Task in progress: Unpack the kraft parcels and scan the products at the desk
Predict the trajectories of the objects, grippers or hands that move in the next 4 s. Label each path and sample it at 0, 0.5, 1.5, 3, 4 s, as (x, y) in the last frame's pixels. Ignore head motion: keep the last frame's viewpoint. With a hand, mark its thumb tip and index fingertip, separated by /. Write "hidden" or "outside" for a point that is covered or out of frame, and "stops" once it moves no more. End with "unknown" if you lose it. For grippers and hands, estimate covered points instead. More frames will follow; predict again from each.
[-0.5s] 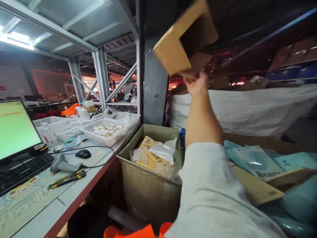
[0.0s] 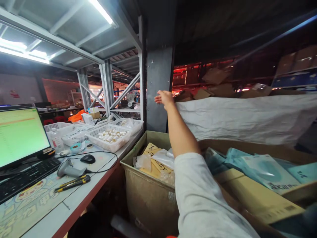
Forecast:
gray handheld barcode scanner: (70, 170) (70, 170) (41, 175) (75, 164) hidden
right hand: (157, 89)/(157, 93) (82, 154)/(83, 153) (38, 185)/(55, 176) (11, 188)/(14, 187) outside

